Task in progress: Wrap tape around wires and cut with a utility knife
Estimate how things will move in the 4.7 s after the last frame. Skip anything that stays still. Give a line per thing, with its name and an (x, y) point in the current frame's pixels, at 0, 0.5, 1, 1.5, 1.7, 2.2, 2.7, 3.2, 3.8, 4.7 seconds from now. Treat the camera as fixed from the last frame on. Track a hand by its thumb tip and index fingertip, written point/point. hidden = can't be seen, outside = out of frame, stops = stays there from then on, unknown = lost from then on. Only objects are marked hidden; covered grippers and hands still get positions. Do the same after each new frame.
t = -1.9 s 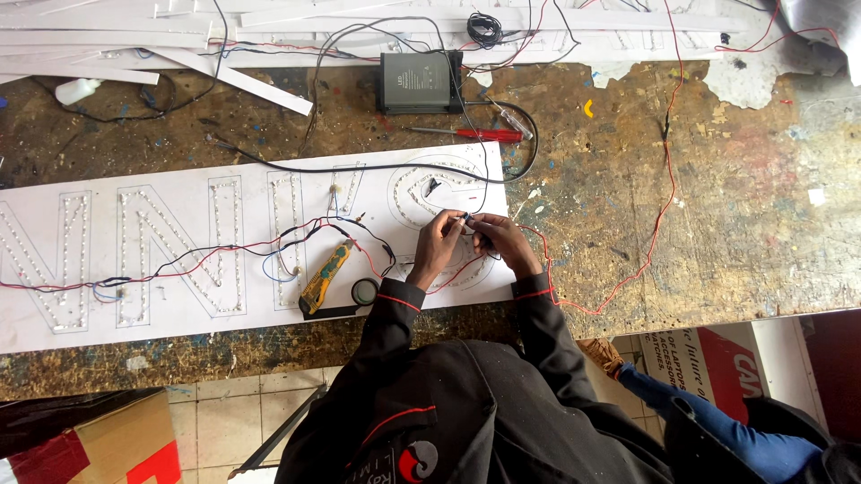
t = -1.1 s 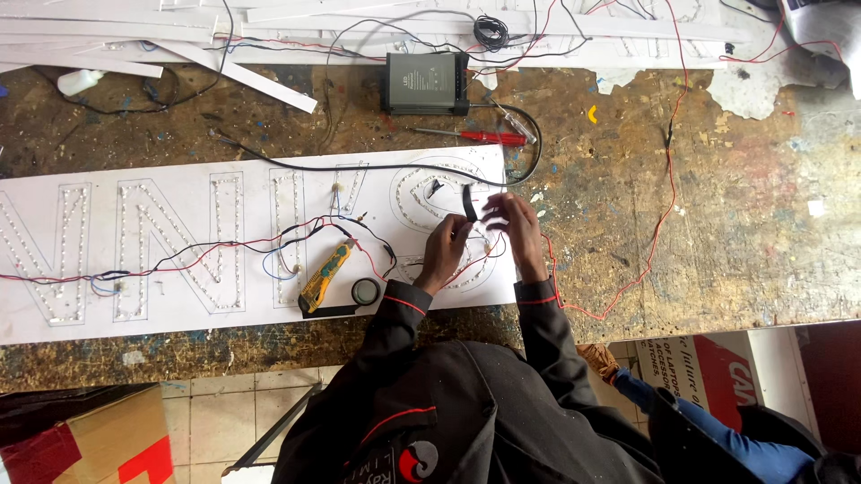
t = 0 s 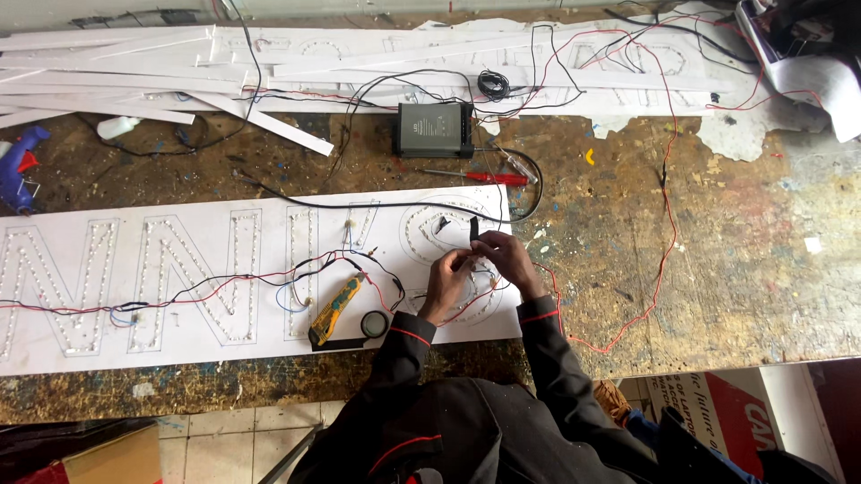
short piece of black tape: (474, 231) (477, 238) (473, 239) (478, 244) (477, 244) (486, 245) (494, 244) (477, 242) (479, 237) (482, 254)
left hand: (478, 257)/(478, 255) (481, 259)/(477, 247) (483, 256)/(482, 251) (471, 242)/(476, 247) (470, 242)/(478, 247) (475, 245)/(484, 238) (485, 246)/(486, 244) (482, 241)/(483, 253) stops
right hand: (469, 246)/(471, 249) (471, 243)/(476, 239) (479, 234)/(485, 228) (486, 244)/(485, 239) (480, 239)/(489, 237) (481, 240)/(499, 235) (506, 223)/(501, 227) (481, 242)/(490, 241) (480, 237)/(488, 241) (479, 230)/(490, 231)

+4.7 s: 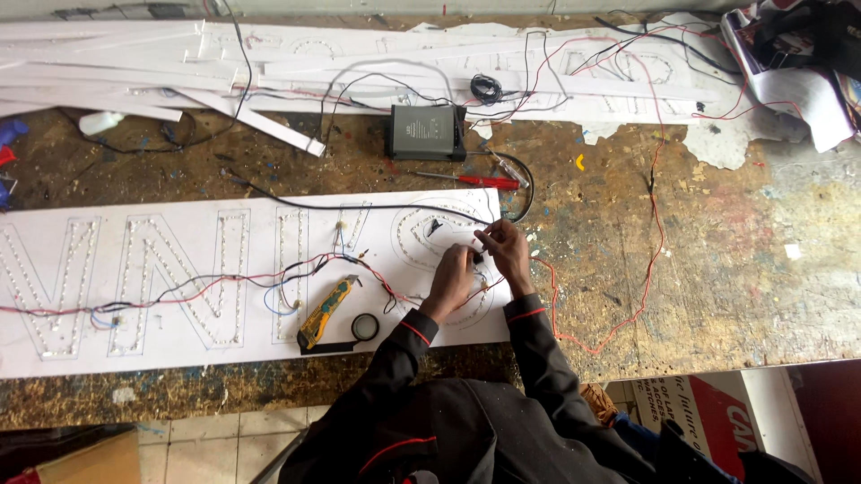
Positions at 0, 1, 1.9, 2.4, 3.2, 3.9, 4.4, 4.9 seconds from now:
short piece of black tape: (476, 255) (475, 256) (474, 247) (474, 242) (470, 238) (473, 259) (476, 250) (478, 250)
right hand: (474, 231)/(484, 233) (498, 235)/(484, 253) (472, 246)/(473, 243) (468, 243)/(471, 240) (467, 239)/(470, 235) (478, 259)/(475, 246) (471, 250)/(474, 252) (481, 242)/(481, 240)

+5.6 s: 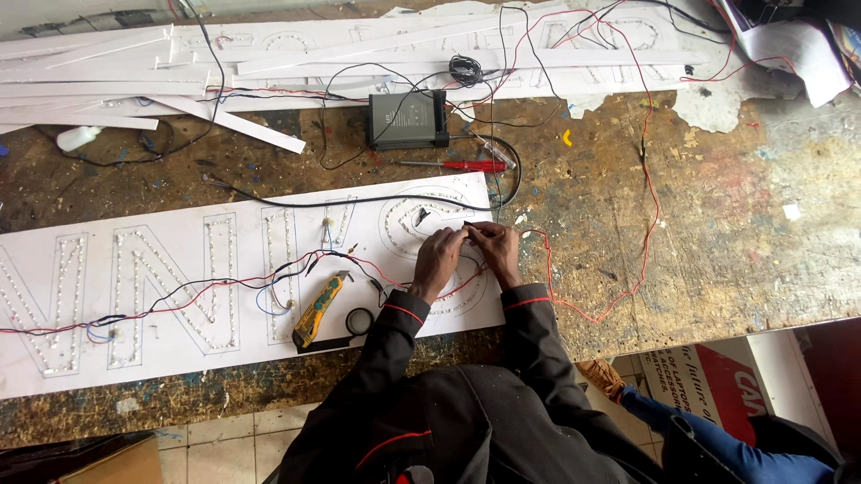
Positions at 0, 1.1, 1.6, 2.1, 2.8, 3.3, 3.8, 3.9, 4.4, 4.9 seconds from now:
right hand: (465, 229)/(466, 227) (469, 240)/(467, 228) (466, 241)/(462, 237) (473, 236)/(468, 226) (473, 229)/(475, 231) (474, 227)/(476, 228) (480, 228)/(487, 209) (483, 228)/(484, 213) (467, 240)/(470, 236) (472, 234)/(477, 235)

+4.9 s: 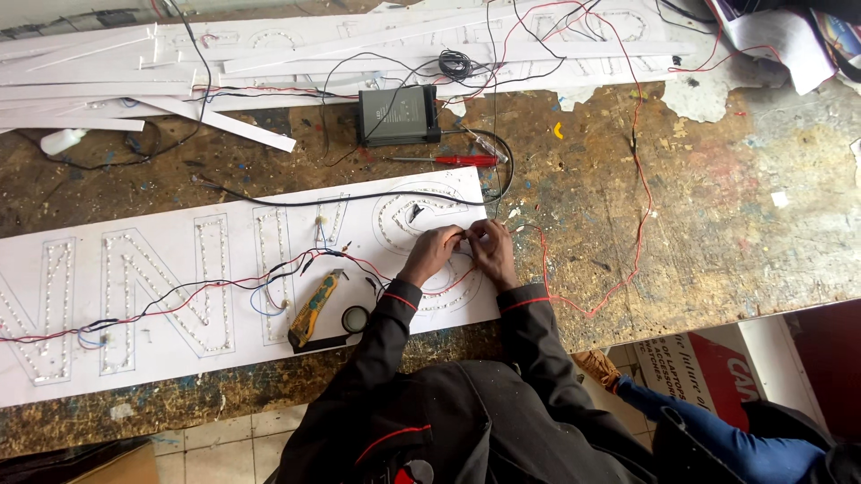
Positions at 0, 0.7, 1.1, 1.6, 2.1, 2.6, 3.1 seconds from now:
short piece of black tape: (464, 234) (461, 230) (464, 230) (464, 235) (430, 270) (385, 284) hidden
thin black and red wires: (464, 234) (461, 230) (463, 231) (465, 235) (437, 267) (408, 278) (408, 278)
roll of black electrical tape: (354, 319) (354, 319) (354, 319) (354, 319) (354, 319) (345, 322) (364, 298)
left hand: (460, 235)/(467, 237) (458, 232)/(461, 238) (458, 232)/(462, 237) (459, 239)/(467, 238) (367, 289)/(374, 278) (338, 340)/(337, 329) (342, 349)/(332, 335)
right hand: (466, 232)/(470, 233) (464, 231)/(461, 226) (467, 229)/(471, 235) (464, 233)/(467, 244) (434, 274)/(427, 273) (358, 344)/(349, 327) (360, 315)/(374, 309)

